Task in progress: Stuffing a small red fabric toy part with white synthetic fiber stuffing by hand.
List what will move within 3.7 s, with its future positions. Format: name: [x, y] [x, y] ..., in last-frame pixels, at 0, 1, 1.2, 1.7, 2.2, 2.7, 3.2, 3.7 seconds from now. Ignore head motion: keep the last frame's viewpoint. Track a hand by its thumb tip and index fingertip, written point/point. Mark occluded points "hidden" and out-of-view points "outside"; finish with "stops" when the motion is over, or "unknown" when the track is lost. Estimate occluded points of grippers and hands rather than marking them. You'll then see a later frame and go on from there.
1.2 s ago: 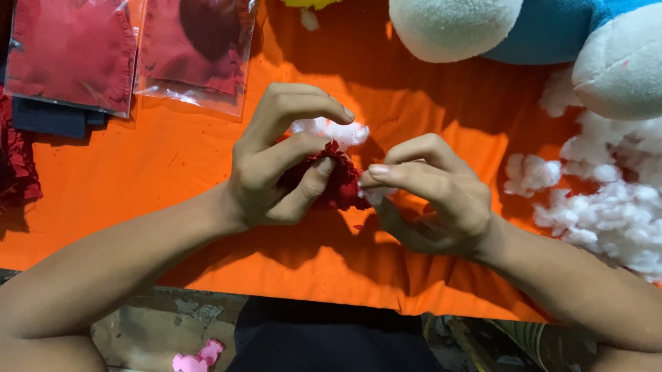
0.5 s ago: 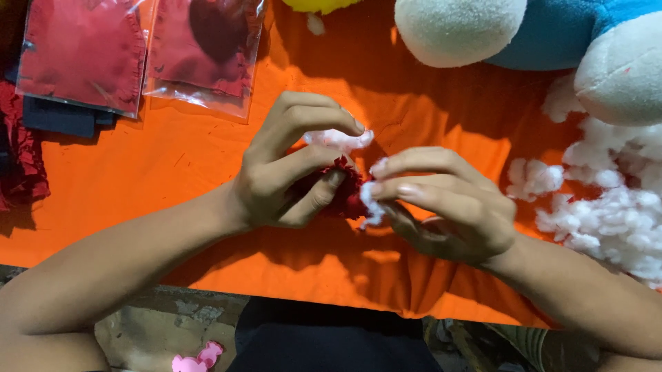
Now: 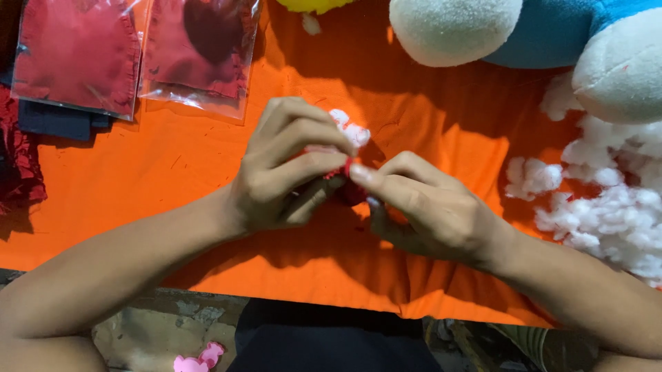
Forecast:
small red fabric toy part: [348, 182] [347, 188] [351, 195] [344, 197] [347, 196] [350, 200] [349, 200] [355, 210]
clump of white fiber stuffing: [346, 130] [351, 158] stops
left hand: [339, 177]/[346, 164] [335, 171]/[350, 164] [341, 181]/[354, 172] [334, 183]/[350, 176] [327, 190]/[345, 178] [335, 192]/[350, 181] [331, 191]/[351, 180] [342, 199]/[358, 191]
right hand: [363, 206]/[358, 168] [379, 198]/[371, 188] [378, 204]/[381, 201] [365, 223]/[370, 201] [377, 200]/[369, 195] [352, 221]/[371, 201] [350, 216]/[355, 194] [352, 226]/[370, 207]

